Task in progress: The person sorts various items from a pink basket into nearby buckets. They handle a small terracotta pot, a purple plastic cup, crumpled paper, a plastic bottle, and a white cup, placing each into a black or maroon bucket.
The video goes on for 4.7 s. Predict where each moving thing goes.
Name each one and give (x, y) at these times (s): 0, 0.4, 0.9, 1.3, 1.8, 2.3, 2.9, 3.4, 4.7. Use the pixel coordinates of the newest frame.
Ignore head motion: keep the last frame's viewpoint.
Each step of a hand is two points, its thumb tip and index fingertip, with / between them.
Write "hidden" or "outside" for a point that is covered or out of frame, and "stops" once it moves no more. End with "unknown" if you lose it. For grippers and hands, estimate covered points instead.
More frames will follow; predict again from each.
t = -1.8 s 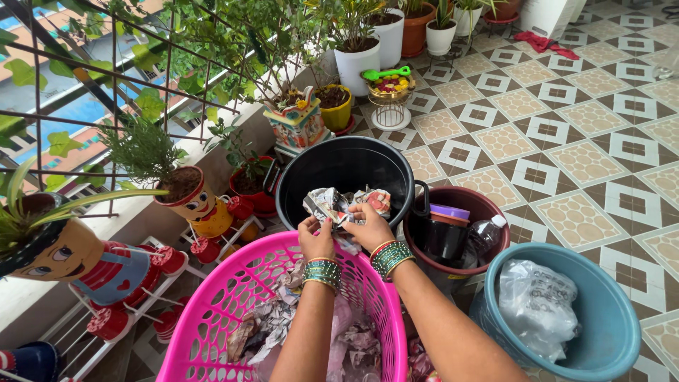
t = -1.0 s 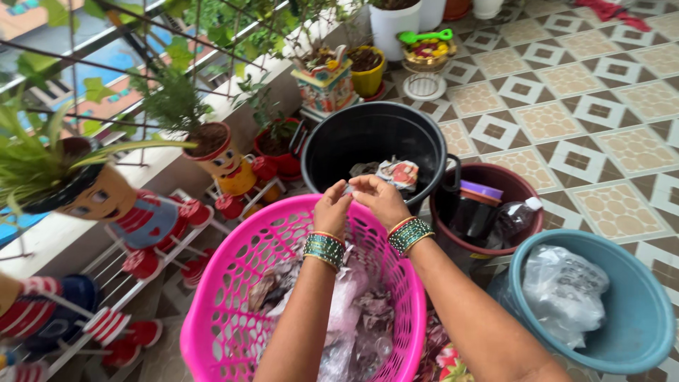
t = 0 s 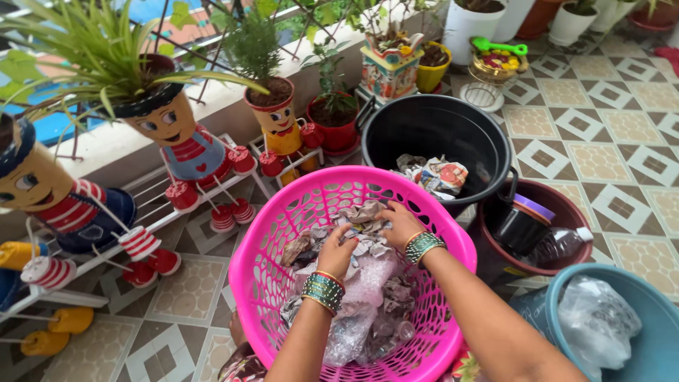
large stained crumpled newspaper: (359, 228) (355, 228) (341, 208) (363, 197) (353, 201) (333, 222) (348, 207) (352, 215) (373, 201)
left hand: (358, 240)/(352, 225) (352, 238)/(350, 225) (339, 228)/(302, 226) (339, 233)/(336, 224) (343, 221)/(327, 213) (331, 228)/(312, 219) (342, 227)/(309, 206) (335, 221)/(301, 203) (351, 241)/(333, 216)
right hand: (382, 234)/(377, 217) (376, 221)/(369, 209) (375, 201)/(372, 192) (400, 188)/(399, 178) (369, 219)/(367, 213) (360, 250)/(350, 259) (353, 237)/(356, 201) (365, 237)/(359, 203) (358, 209)/(356, 194)

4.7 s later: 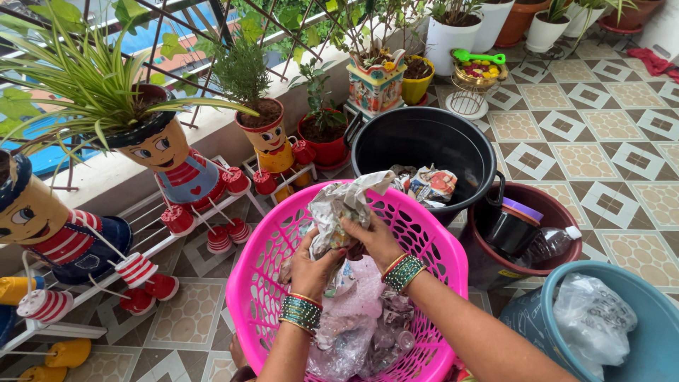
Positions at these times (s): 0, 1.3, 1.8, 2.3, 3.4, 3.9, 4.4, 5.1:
large stained crumpled newspaper: (342, 212) (334, 240) (333, 227) (334, 222) (321, 229) (344, 218) (404, 173) (442, 157)
left hand: (342, 252)/(324, 228) (315, 234)/(318, 219) (286, 237)/(274, 233) (328, 234)/(306, 218) (313, 239)/(302, 236) (326, 247)/(308, 229) (391, 208)/(365, 185) (413, 176)/(407, 170)
right hand: (346, 220)/(344, 205) (340, 255)/(335, 222) (350, 228)/(350, 209) (343, 232)/(346, 216) (338, 249)/(334, 213) (359, 236)/(357, 198) (415, 193)/(422, 181) (433, 191)/(452, 172)

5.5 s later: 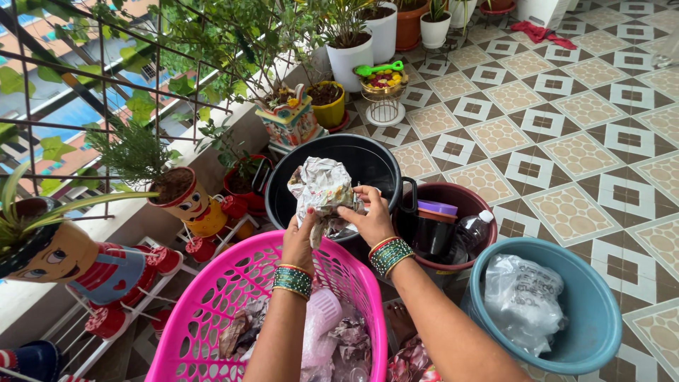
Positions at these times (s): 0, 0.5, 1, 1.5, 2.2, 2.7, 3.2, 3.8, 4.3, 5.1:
large stained crumpled newspaper: (323, 189) (328, 185) (328, 182) (323, 183) (319, 187) (338, 197) stops
left hand: (309, 210)/(314, 204) (317, 206)/(305, 207) (320, 206)/(307, 203) (320, 210)/(304, 204) (316, 209)/(299, 202) (320, 211)/(302, 195) (272, 268)/(279, 254) (235, 319)/(248, 303) (226, 316)/(236, 304) (251, 329)/(238, 308)
right hand: (340, 211)/(356, 191) (350, 207)/(356, 184) (348, 203)/(351, 180) (341, 206)/(350, 185) (343, 211)/(345, 195) (337, 215)/(337, 200) (288, 271)/(274, 263) (263, 339)/(240, 315) (297, 348)/(289, 348) (259, 300)/(250, 301)

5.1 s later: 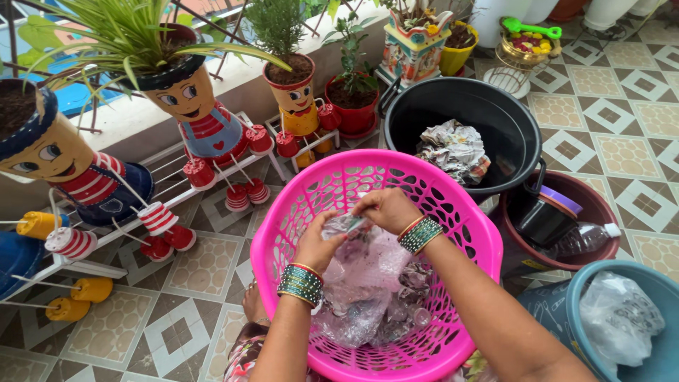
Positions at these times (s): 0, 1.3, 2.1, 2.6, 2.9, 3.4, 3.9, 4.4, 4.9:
gray-white crumpled newspaper: (345, 228) (354, 199) (300, 202) (332, 200) (332, 188) (358, 209) (347, 221) (352, 218) (359, 202)
left hand: (347, 237)/(337, 213) (370, 232)/(340, 194) (282, 203)/(266, 196) (323, 206)/(318, 194) (306, 199)/(281, 194) (371, 241)/(346, 193) (360, 233)/(344, 210) (354, 235)/(326, 180) (360, 221)/(330, 185)
right hand: (364, 214)/(355, 211) (368, 199)/(367, 185) (365, 196)/(360, 204) (355, 219)/(350, 202) (377, 195)/(372, 180) (374, 219)/(359, 215) (362, 254)/(355, 176) (370, 234)/(362, 190) (370, 211)/(367, 184)

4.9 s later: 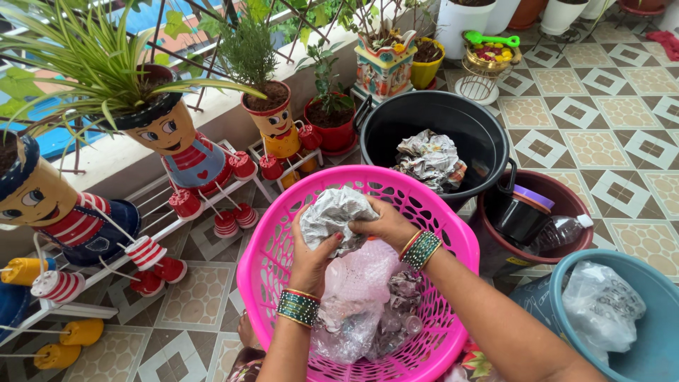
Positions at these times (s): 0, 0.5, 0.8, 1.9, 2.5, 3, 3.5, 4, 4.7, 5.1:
gray-white crumpled newspaper: (337, 218) (321, 218) (335, 219) (331, 225) (343, 219) (349, 203) (397, 169) (417, 156) (442, 151) (447, 152)
left hand: (339, 236)/(308, 204) (337, 234)/(289, 208) (352, 250)/(307, 203) (319, 232)/(316, 227) (314, 230)/(314, 219) (368, 230)/(337, 201) (411, 182)/(391, 160) (428, 167)/(404, 162) (449, 167)/(434, 155) (452, 167)/(436, 156)
right hand: (349, 225)/(344, 200) (337, 233)/(343, 190) (345, 230)/(353, 190) (351, 213)/(350, 199) (362, 199)/(358, 194) (369, 193)/(370, 185) (428, 166)/(420, 161) (441, 173)/(453, 158) (451, 167)/(471, 153) (456, 166)/(474, 152)

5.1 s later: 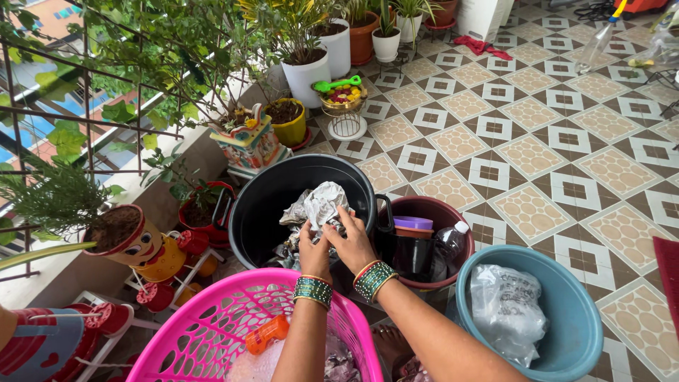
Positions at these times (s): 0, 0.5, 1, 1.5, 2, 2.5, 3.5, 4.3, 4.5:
gray-white crumpled newspaper: (326, 206) (341, 224) stops
left hand: (327, 228)/(312, 219) (327, 233)/(318, 221) (306, 254)/(296, 231) outside/(247, 352) outside/(216, 368) outside outside outside/(184, 377) outside/(220, 368)
right hand: (326, 229)/(340, 206) (322, 234)/(327, 219) (299, 256)/(292, 239) (250, 374)/(240, 364) outside/(256, 381) outside outside (250, 330)/(243, 321) (254, 345)/(243, 327)

